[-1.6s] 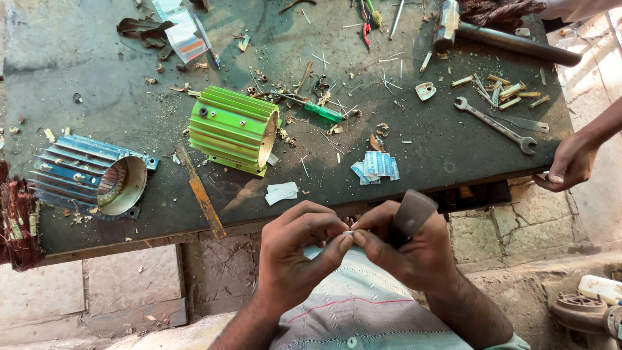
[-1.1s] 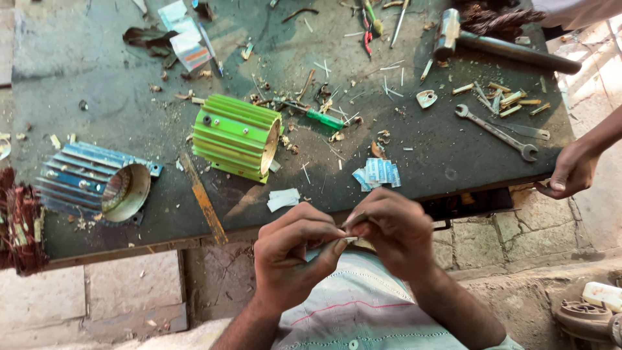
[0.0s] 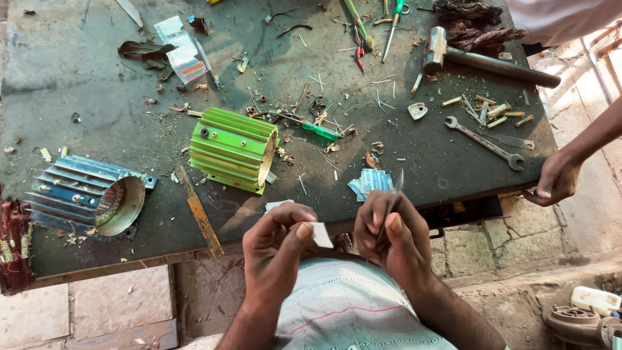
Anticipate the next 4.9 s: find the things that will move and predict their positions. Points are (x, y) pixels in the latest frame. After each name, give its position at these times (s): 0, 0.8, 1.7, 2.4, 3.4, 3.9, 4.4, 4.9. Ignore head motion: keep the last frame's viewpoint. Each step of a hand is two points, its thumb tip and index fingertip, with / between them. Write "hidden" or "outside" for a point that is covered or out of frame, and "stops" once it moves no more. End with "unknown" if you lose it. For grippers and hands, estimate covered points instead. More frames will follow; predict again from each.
flat metal blade: (391, 206) (365, 248) (371, 237) hidden (433, 221) (409, 200) (407, 201) (385, 198)
small white insulation paper piece: (319, 234) (314, 246) (347, 220) (354, 251) (407, 211) (370, 184) stops
small white insulation paper piece: hidden hidden hidden hidden hidden (270, 210) (275, 209) (301, 210)
left hand: (307, 227)/(309, 219) (330, 249)/(324, 217) (348, 242)/(341, 250) (363, 273)/(362, 272) (318, 237)/(314, 236) (270, 224)/(255, 207) (271, 222)/(263, 209) (296, 225)/(303, 219)
right hand: (398, 217)/(382, 224) (343, 258)/(349, 259) (364, 244)/(356, 206) (372, 260)/(339, 253) (413, 212)/(415, 185) (392, 192)/(394, 171) (394, 194)/(394, 173) (372, 194)/(367, 179)

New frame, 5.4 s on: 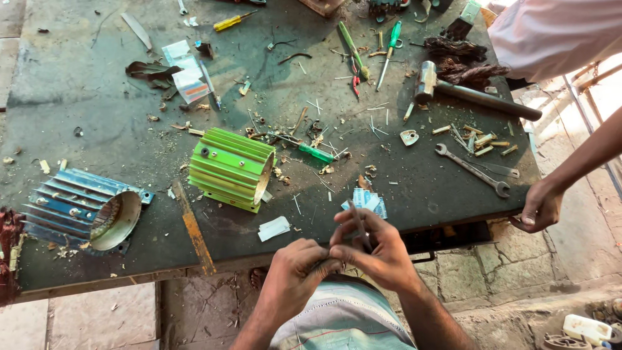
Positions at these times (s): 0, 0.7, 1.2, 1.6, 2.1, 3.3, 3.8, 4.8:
flat metal blade: (362, 229) (394, 245) (386, 235) (385, 241) (388, 245) (397, 269) (412, 265) (383, 217)
small white insulation paper piece: (311, 231) (345, 238) (358, 235) (363, 236) (366, 241) (372, 260) (386, 260) (335, 246)
left hand: (338, 266)/(334, 259) (347, 244)/(351, 240) (367, 245)/(362, 238) (371, 248)/(366, 245) (372, 249)/(369, 247) (377, 264)/(377, 266) (395, 277)/(392, 267) (328, 251)/(324, 241)
right hand: (337, 249)/(338, 220) (399, 244)/(388, 218) (392, 252)/(379, 215) (390, 253)/(374, 223) (394, 258)/(376, 227) (405, 302)/(374, 247) (419, 275)/(393, 231) (347, 247)/(342, 239)

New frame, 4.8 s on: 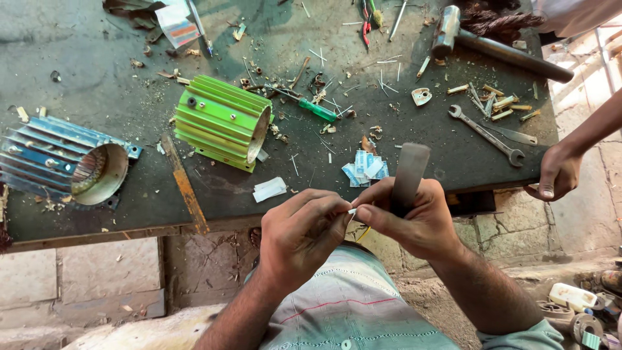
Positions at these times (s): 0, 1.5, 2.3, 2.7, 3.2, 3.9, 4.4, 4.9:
flat metal blade: (406, 183) (326, 215) (328, 197) (327, 197) (368, 205) (327, 202) (325, 223) (347, 216)
small white insulation paper piece: (352, 212) (328, 242) (323, 215) (324, 219) (329, 229) (324, 229) (323, 253) (324, 257)
left hand: (345, 216)/(342, 205) (324, 235)/(320, 234) (324, 220)/(315, 205) (315, 211)/(314, 213) (323, 222)/(315, 221) (317, 233)/(314, 229) (320, 245)/(317, 241) (320, 241)/(319, 242)
right hand: (364, 213)/(359, 205) (339, 225)/(333, 229) (333, 212)/(327, 204) (332, 217)/(326, 209) (339, 226)/(338, 222) (340, 212)/(327, 206) (332, 234)/(328, 242) (363, 235)/(355, 249)

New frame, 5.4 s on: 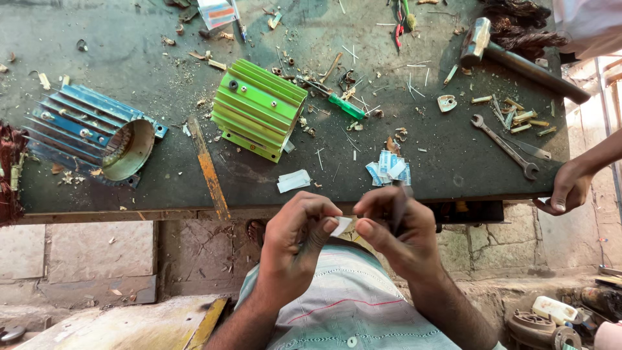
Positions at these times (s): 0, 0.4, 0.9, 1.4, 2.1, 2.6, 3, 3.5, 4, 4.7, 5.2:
flat metal blade: (398, 209) (361, 231) (388, 214) (352, 213) (358, 223) (362, 230) (356, 216) (370, 209) (358, 223) (357, 225) (363, 234)
small white insulation paper piece: (339, 226) (308, 244) (340, 210) (329, 215) (334, 253) (339, 228) (331, 208) (330, 209) (339, 220) (340, 219) (334, 220)
left hand: (335, 221)/(332, 217) (341, 239)/(334, 204) (349, 231)/(347, 235) (340, 227)/(333, 235) (346, 274)/(340, 273) (344, 247)/(344, 243) (336, 219)/(342, 209) (336, 220)/(336, 210) (337, 232)/(340, 221) stops
right hand: (361, 224)/(362, 213) (339, 249)/(351, 244) (358, 227)/(353, 221) (357, 231)/(352, 192) (363, 251)/(330, 245) (360, 242)/(361, 207) (353, 226)/(357, 198) (379, 223)/(367, 194) (360, 238)/(349, 206) (360, 240)/(348, 210) (380, 270)/(335, 202)

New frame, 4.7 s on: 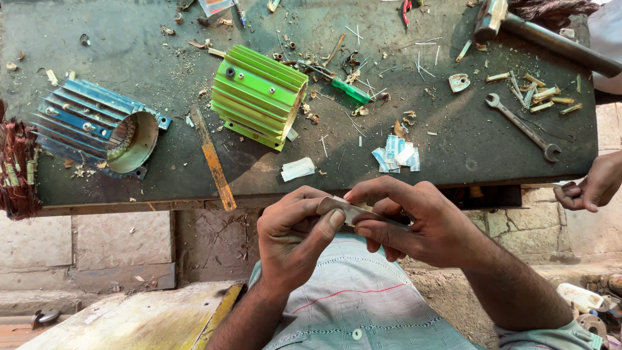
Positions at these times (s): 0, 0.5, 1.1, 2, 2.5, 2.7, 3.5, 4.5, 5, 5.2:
flat metal blade: (360, 215) (366, 225) (350, 223) (398, 192) (387, 219) (396, 205) (353, 205) (418, 194) (393, 220) (372, 229)
small white insulation paper piece: (342, 209) (336, 211) (333, 220) (351, 218) (352, 230) (350, 249) (358, 227) (336, 226) (344, 229) (321, 238)
left hand: (336, 217)/(342, 208) (337, 218)/(339, 210) (343, 229)/(347, 225) (350, 225)/(344, 212) (349, 234)/(344, 227) (350, 239)/(348, 228) (352, 227)/(347, 222) (328, 214)/(330, 207) (346, 232)/(335, 201) (352, 235)/(341, 205)
right hand: (363, 231)/(350, 200) (382, 261)/(337, 191) (370, 248)/(345, 198) (362, 218)/(361, 212) (359, 231)/(362, 225) (361, 234)/(361, 230) (378, 218)/(356, 215) (417, 226)/(397, 229) (356, 232)/(356, 228) (353, 237)/(356, 231)

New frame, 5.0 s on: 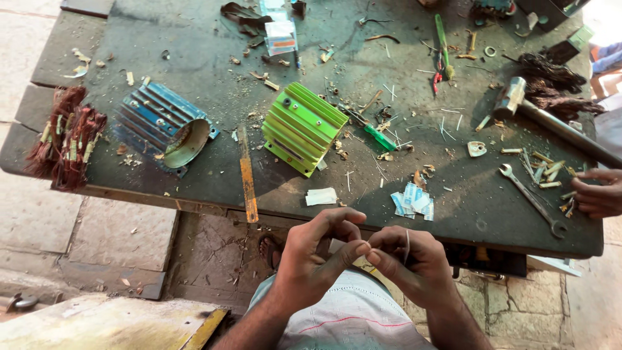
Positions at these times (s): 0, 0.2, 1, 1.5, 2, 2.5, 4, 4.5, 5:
flat metal blade: (406, 248) (386, 255) (414, 225) (387, 243) (393, 277) hidden (440, 215) (438, 218) (436, 220)
small white insulation paper piece: (362, 248) (341, 252) (362, 224) (360, 227) (365, 243) (368, 256) (406, 206) (405, 200) (405, 200)
left hand: (365, 249)/(359, 220) (370, 251)/(363, 224) (368, 243)/(363, 245) (366, 243)/(358, 247) (370, 264)/(361, 269) (375, 278)/(372, 271) (332, 201)/(327, 196) (329, 217)/(322, 192) (328, 212)/(323, 199)
right hand: (372, 254)/(372, 251) (368, 260)/(371, 255) (395, 233)/(379, 217) (386, 235)/(383, 198) (382, 255)/(373, 220) (391, 257)/(357, 243) (416, 216)/(431, 186) (428, 206)/(443, 185) (419, 203)/(426, 183)

